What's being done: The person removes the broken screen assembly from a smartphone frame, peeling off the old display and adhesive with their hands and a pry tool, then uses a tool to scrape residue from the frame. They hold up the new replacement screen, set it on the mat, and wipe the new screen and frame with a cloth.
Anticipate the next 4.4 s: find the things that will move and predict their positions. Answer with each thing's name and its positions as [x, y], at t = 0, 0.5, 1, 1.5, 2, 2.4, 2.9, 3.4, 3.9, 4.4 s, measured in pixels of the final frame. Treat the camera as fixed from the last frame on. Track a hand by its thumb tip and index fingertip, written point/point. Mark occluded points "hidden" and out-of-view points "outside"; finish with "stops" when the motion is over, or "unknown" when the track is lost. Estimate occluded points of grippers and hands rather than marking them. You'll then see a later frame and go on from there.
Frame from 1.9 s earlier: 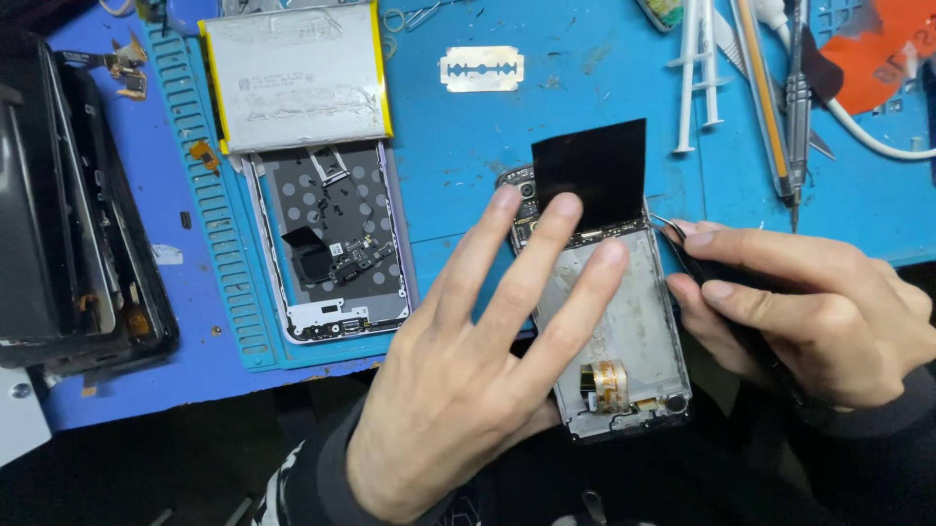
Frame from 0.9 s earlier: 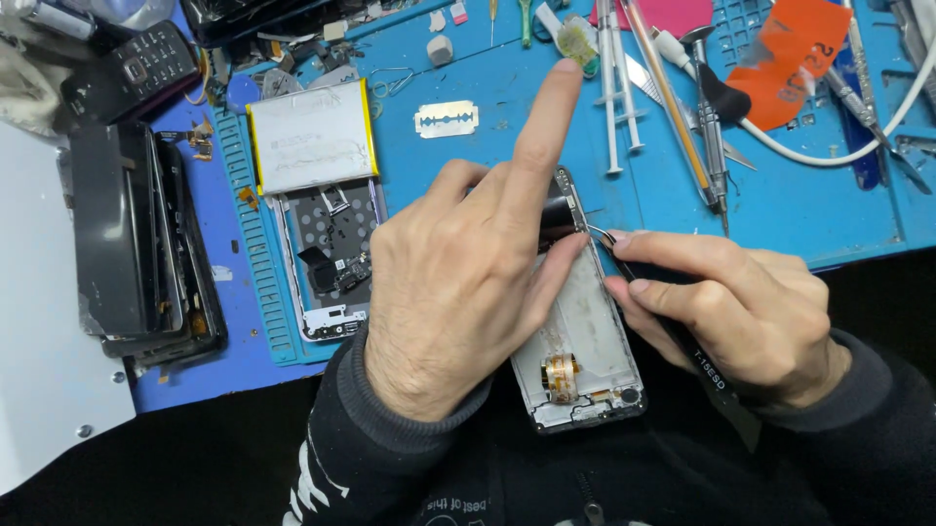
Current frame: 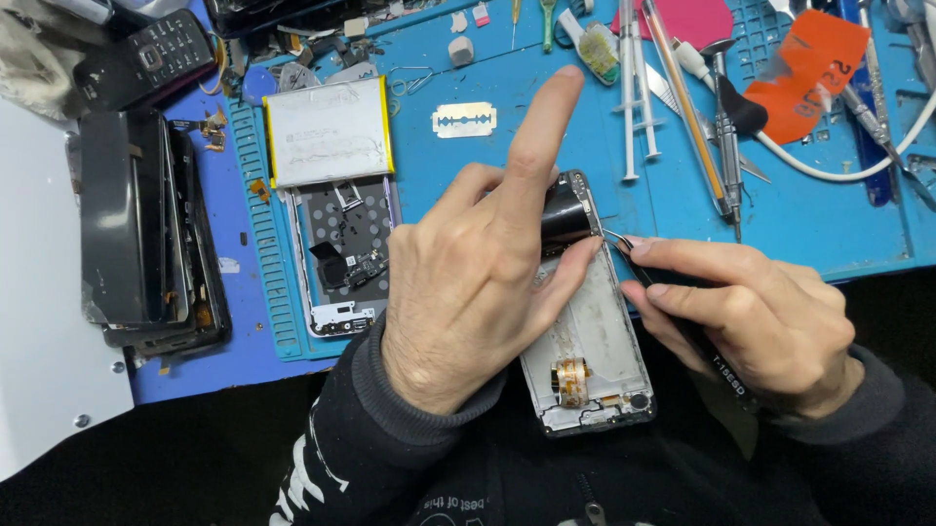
smartphone frame with cracked screen: [579, 313] [571, 315] [582, 322] [580, 316] [578, 319] [576, 318] [573, 319] [572, 317] [596, 303] [604, 309]
motherboard with black film: [567, 216] [573, 219] [571, 238] [571, 233] [571, 234] [572, 234] [572, 232] [580, 225] [592, 212] [571, 205]
black tweezers: [690, 330] [792, 190] [764, 133] [748, 148] [748, 149] [744, 143] [746, 147] [737, 146] [747, 179] [752, 184]
left hand: [592, 242]/[550, 74] [589, 250]/[554, 139] [601, 257]/[543, 151] [599, 251]/[535, 147] [598, 253]/[526, 143] [593, 266]/[537, 148] [590, 259]/[518, 152] [583, 255]/[504, 208] [591, 238]/[535, 189] [591, 231]/[590, 131]
right hand: [625, 291]/[662, 287] [740, 193]/[786, 129] [695, 141]/[726, 109] [664, 160]/[678, 156] [673, 160]/[694, 155] [677, 151]/[707, 131] [672, 152]/[694, 146] [676, 147]/[702, 142] [693, 175]/[722, 158] [685, 195]/[726, 158]

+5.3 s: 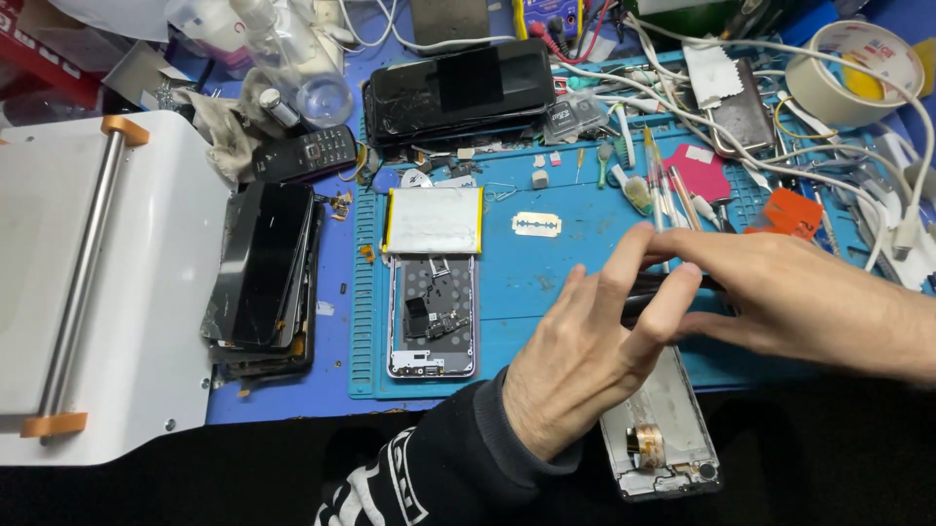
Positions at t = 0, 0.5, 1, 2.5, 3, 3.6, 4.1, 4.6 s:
smartphone frame with cracked screen: [655, 392] [646, 402] [618, 392] [566, 381] [568, 379] stops
motherboard with black film: [651, 295] [645, 305] [611, 324] [612, 325] [633, 298] [641, 266] [632, 266] [626, 267]
black tweezers: [705, 285] [700, 290] [689, 308] [702, 319] [710, 308] [758, 260] [736, 235] [735, 233]
left hand: [663, 325]/[681, 278] [641, 342]/[663, 279] [565, 469]/[576, 430] [554, 376]/[569, 348] [556, 382]/[574, 355] stops
right hand: [673, 331]/[638, 240] [667, 351]/[639, 255] [649, 346]/[658, 261] [650, 364]/[665, 262] [663, 330]/[685, 248] [685, 276]/[709, 258] [667, 264]/[677, 233] [666, 264]/[670, 238]

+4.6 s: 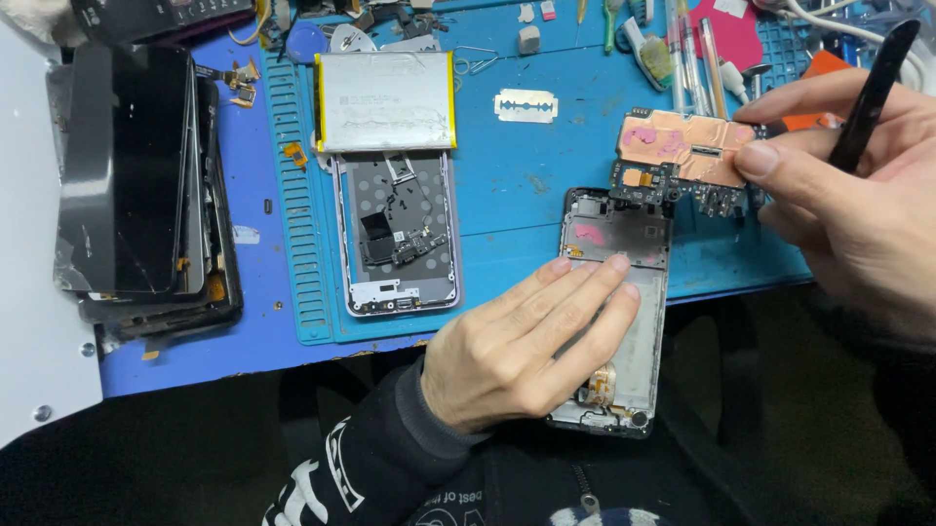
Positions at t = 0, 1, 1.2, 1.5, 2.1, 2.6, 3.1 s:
smartphone frame with cracked screen: [626, 313] [626, 314] [623, 317] [614, 321] [618, 345] stops
motherboard with black film: [684, 158] [687, 158] [691, 157] [708, 139] [412, 95] [408, 193] [417, 211]
black tweezers: [869, 105] [858, 119] [851, 122] [850, 139] [412, 28] [390, 140] [417, 147]
left hand: [600, 320]/[627, 286] [599, 317]/[616, 293] [592, 320]/[614, 295] [588, 322]/[609, 300] [594, 353]/[604, 326] [588, 349]/[594, 323] [591, 344]/[595, 316]
right hand: [749, 153]/[754, 114] [753, 157]/[763, 110] [752, 158]/[765, 108] [770, 145]/[786, 85] [454, 80]/[466, 57] [450, 175]/[453, 152] [448, 184]/[453, 164]

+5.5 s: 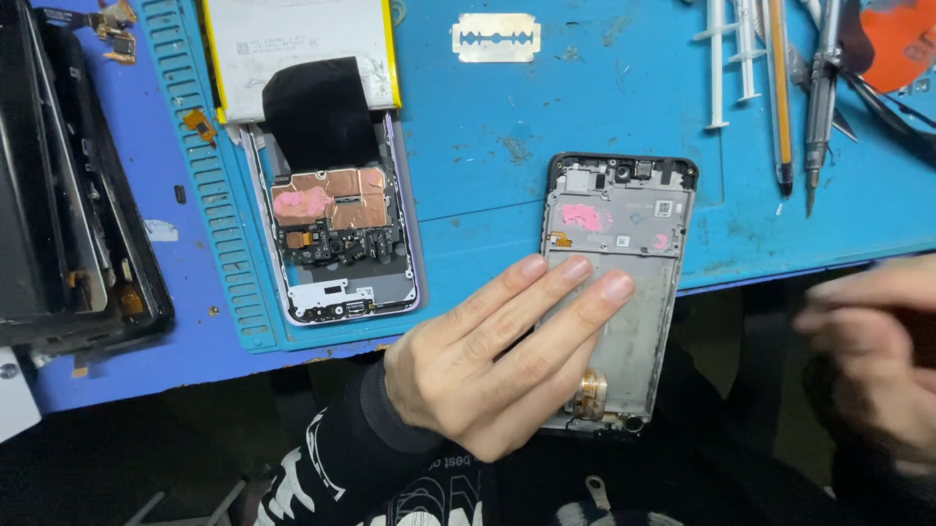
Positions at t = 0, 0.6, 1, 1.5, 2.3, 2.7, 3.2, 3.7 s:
smartphone frame with cracked screen: [617, 292] [653, 235] [703, 125] [714, 131] [630, 199] [610, 241] [599, 266] [506, 199]
left hand: [569, 326]/[580, 314] [557, 337]/[569, 317] [573, 403]/[507, 288] [629, 409]/[574, 205] [743, 437]/[654, 84] [408, 248]/[759, 162] [420, 270]/[738, 237] [349, 231]/[623, 114]

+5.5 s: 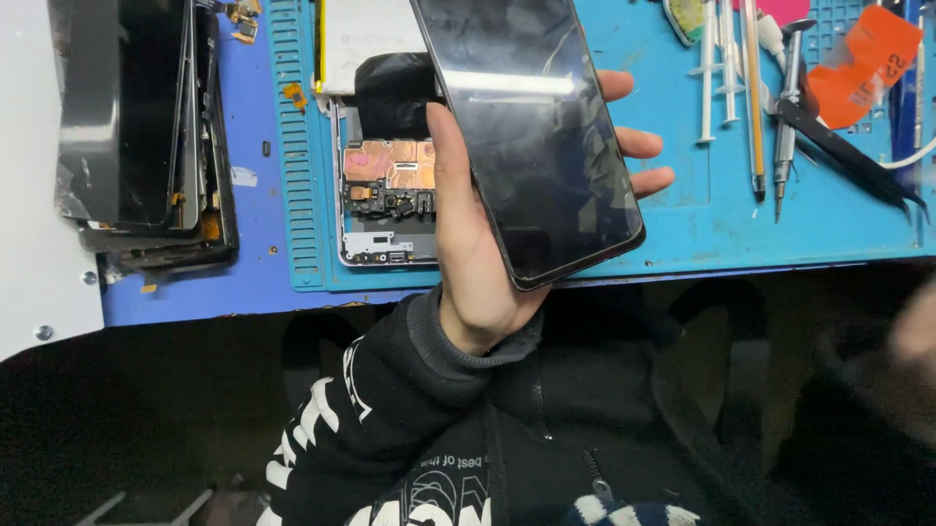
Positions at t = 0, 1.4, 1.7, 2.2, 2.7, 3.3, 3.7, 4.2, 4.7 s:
smartphone frame with cracked screen: [526, 124] [525, 118] [527, 118] [631, 153] [726, 147] [805, 181] [803, 185] [794, 156] [796, 149]
metal pry tool: hidden [818, 235] [813, 235] [874, 313] outside outside outside [880, 469] [886, 473]
left hand: [421, 119]/[585, 94] [409, 124]/[607, 123] [411, 105]/[602, 111] [527, 91]/[725, 145] [621, 70]/[832, 152] [716, 90]/[911, 216] [714, 94]/[909, 219] [697, 85]/[901, 170] [696, 75]/[901, 170]
right hand: outside/[919, 229] [746, 211]/[758, 214] [726, 218]/[774, 235] [749, 279]/[789, 287] [809, 330]/[864, 346] [845, 372]/[918, 398] [804, 378]/[893, 403] [811, 360]/[862, 382] [802, 343]/[858, 383]

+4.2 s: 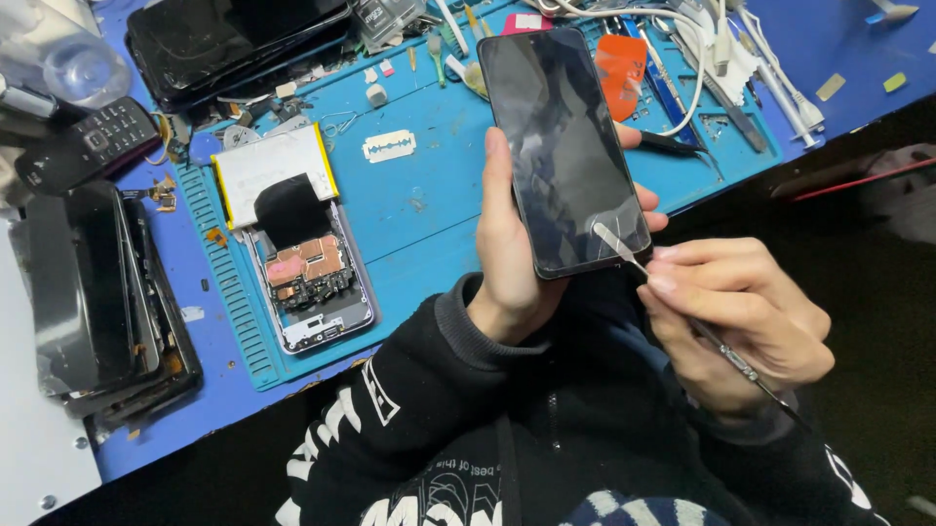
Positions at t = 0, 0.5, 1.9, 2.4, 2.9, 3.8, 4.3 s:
smartphone frame with cracked screen: [563, 153] [564, 149] [589, 148] [615, 145] [608, 145] [576, 168] [572, 156]
metal pry tool: [705, 332] [706, 331] [706, 333] [701, 350] [703, 344] [694, 329] [692, 307]
left hand: [485, 131]/[625, 141] [485, 126]/[626, 141] [509, 125]/[654, 131] [543, 110]/[676, 147] [529, 113]/[674, 148] [498, 151]/[624, 151] [500, 155]/[622, 155]
right hand: [639, 279]/[664, 277] [627, 269]/[660, 278] [631, 268]/[664, 276] [620, 305]/[656, 309] [631, 293]/[663, 296] [608, 278]/[644, 279] [611, 279]/[660, 247]

